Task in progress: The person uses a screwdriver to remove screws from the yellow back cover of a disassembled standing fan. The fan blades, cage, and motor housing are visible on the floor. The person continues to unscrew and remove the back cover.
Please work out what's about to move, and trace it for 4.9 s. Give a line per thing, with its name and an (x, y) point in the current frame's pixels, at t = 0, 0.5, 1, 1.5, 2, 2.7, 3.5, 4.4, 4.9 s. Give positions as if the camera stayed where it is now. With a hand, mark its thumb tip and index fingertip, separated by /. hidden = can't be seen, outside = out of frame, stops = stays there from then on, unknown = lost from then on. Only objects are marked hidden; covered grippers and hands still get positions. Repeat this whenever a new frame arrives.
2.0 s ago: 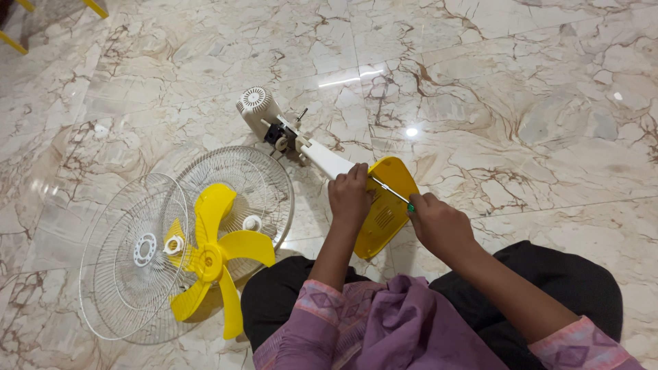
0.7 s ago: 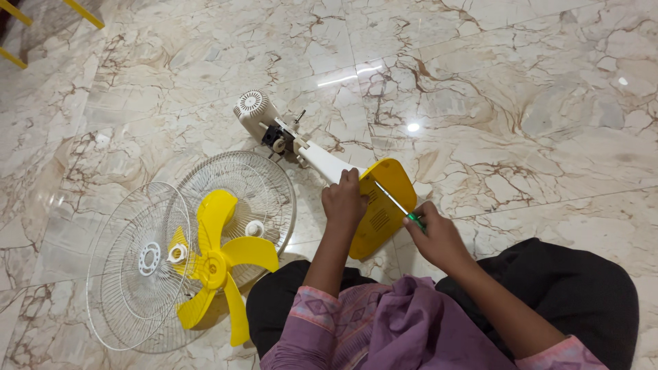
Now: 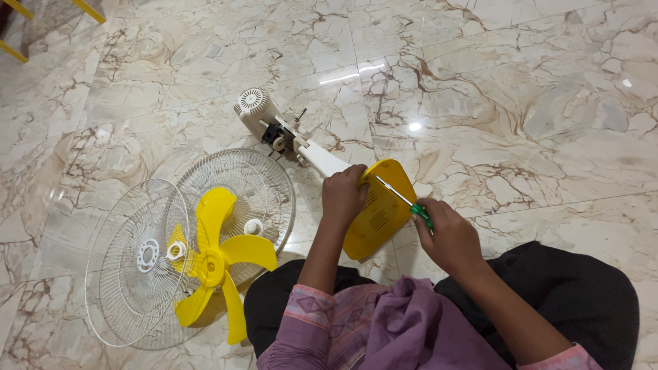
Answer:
green-handled screwdriver: (414, 208) (422, 214) (423, 210) (428, 206) (420, 210) (414, 209) (391, 219) (392, 206) (398, 218)
left hand: (367, 185)/(364, 169) (370, 177)/(366, 171) (369, 176)/(364, 172) (367, 199)/(358, 173) (365, 198)/(358, 177) (366, 197)/(359, 177) (356, 187)/(356, 177) (357, 197)/(357, 182) (357, 193)/(356, 181)
right hand: (415, 217)/(419, 204) (424, 223)/(428, 210) (425, 217)/(430, 205) (428, 214)/(434, 201) (419, 219)/(424, 203) (415, 215)/(416, 202) (399, 214)/(385, 222) (403, 226)/(405, 216) (400, 209)/(389, 218)

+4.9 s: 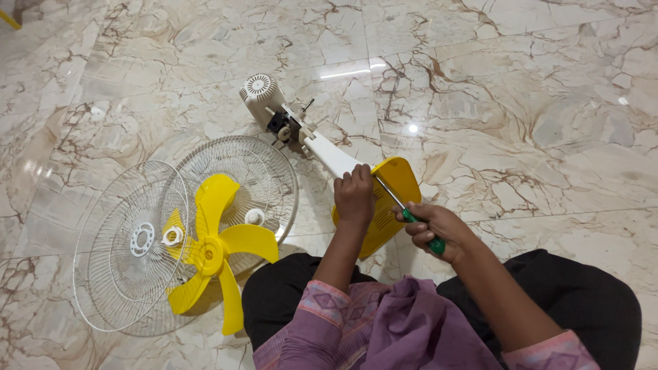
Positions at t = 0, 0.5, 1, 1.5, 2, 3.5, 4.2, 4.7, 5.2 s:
green-handled screwdriver: (406, 213) (403, 211) (397, 200) (396, 216) (404, 207) (422, 194) (415, 200) (417, 189) (425, 178)
fan stand with yellow base, white neck and motor: (382, 203) (384, 204) (383, 204) (381, 202) (390, 198) (385, 189) stops
left hand: (365, 186)/(366, 174) (367, 190)/(368, 174) (366, 186)/(367, 171) (368, 188)/(366, 169) (388, 190)/(387, 181) (376, 191)/(368, 153) (367, 185)/(367, 154) stops
right hand: (409, 204)/(397, 212) (401, 212)/(402, 207) (399, 215)/(402, 211) (405, 210)/(389, 209) (413, 200)/(392, 198) (423, 204)/(430, 196) (427, 198)/(421, 202) (425, 197)/(424, 185) (431, 183)/(432, 183)

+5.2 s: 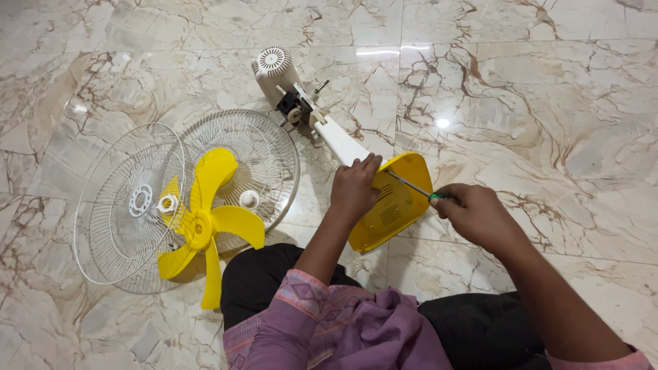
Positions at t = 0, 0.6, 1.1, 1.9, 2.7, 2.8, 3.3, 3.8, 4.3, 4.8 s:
green-handled screwdriver: (432, 196) (407, 218) (443, 216) (445, 204) (420, 225) (418, 224) (419, 221) (417, 221) (399, 214) (418, 204)
left hand: (374, 192)/(378, 157) (373, 191)/(376, 157) (378, 185)/(372, 161) (369, 179)/(374, 171) (380, 192)/(370, 170) (379, 193)/(369, 171) (380, 193)/(369, 167) (378, 192)/(369, 170) (378, 191)/(369, 172) (373, 190)/(369, 173)
right hand: (436, 204)/(439, 202) (420, 218)/(402, 219) (435, 222)/(435, 221) (437, 207)/(448, 202) (418, 238)/(425, 219) (418, 236)/(422, 218) (420, 235)/(424, 216) (420, 235)/(421, 215) (409, 243)/(404, 216) (421, 208)/(427, 199)

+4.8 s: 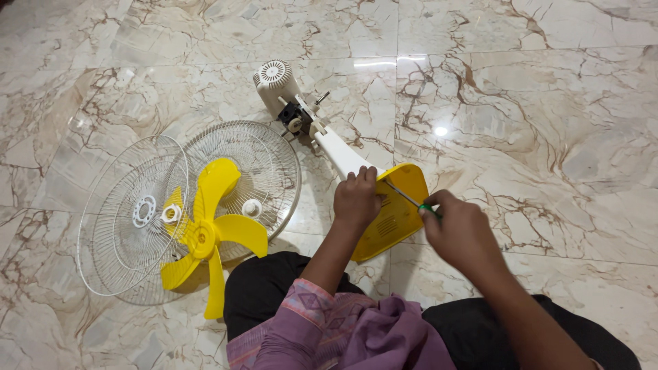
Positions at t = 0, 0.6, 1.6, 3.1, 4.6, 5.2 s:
green-handled screwdriver: (422, 208) (409, 228) (406, 233) (396, 232) (421, 225) (407, 235)
right hand: (424, 211)/(430, 203) (419, 227)/(418, 233) (406, 244)/(409, 235) (406, 237)/(403, 241) (416, 233)/(430, 233) (415, 231)/(411, 242)

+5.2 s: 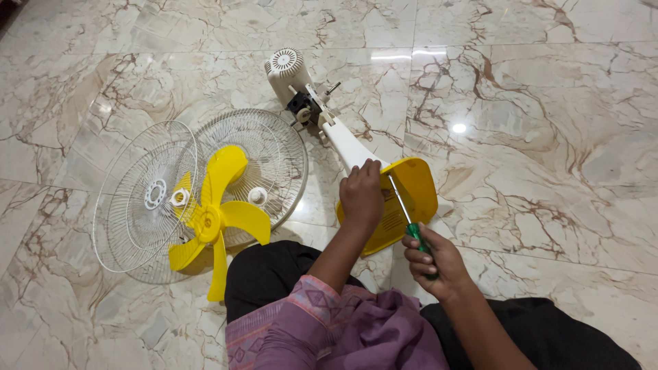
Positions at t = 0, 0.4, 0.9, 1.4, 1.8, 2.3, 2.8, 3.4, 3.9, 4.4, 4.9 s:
green-handled screwdriver: (412, 228) (502, 207) (573, 220) (526, 240) (492, 256) (494, 260) stops
fan stand with yellow base, white neck and motor: (394, 205) (392, 203) (385, 207) (375, 200) (377, 202) (379, 202) (378, 201) (382, 206) (375, 204) (387, 188) (412, 188)
left hand: (382, 189)/(377, 164) (372, 197)/(344, 166) (348, 225)/(341, 206) (351, 239)/(342, 226) (355, 239)/(344, 227) (355, 237)/(347, 229) (353, 238)/(348, 227) (354, 229)/(358, 218) (337, 215)/(339, 205) (332, 226)/(340, 194) (361, 184)/(372, 176)
right hand: (422, 225)/(417, 236) (495, 210)/(502, 206) (556, 223)/(578, 219) (516, 248)/(530, 238) (488, 264)/(494, 252) (490, 261)/(499, 251) (452, 239)/(464, 220) (420, 226)/(447, 194) (402, 233)/(416, 210) (410, 230)/(406, 229) (398, 238)/(395, 248)

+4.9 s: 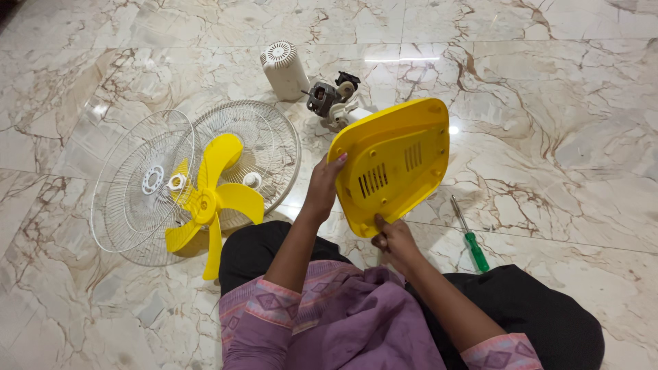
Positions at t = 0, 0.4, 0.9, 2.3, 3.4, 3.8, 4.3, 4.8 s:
fan stand with yellow base, white neck and motor: (390, 166) (393, 164) (399, 182) (380, 159) (368, 154) (366, 153) (360, 149) (357, 155)
left hand: (342, 158)/(353, 153) (351, 144)/(360, 146) (393, 155)/(393, 158) (327, 165)/(335, 160) (304, 163)/(318, 155) (314, 168)/(317, 160) (322, 185)/(326, 173) (317, 183)/(320, 173)
right hand: (378, 215)/(376, 225) (373, 217)/(367, 217) (354, 222)/(344, 231) (377, 217)/(375, 214) (374, 224)/(376, 202) (375, 226)/(376, 198) (375, 228)/(377, 190) (453, 226)/(463, 206)

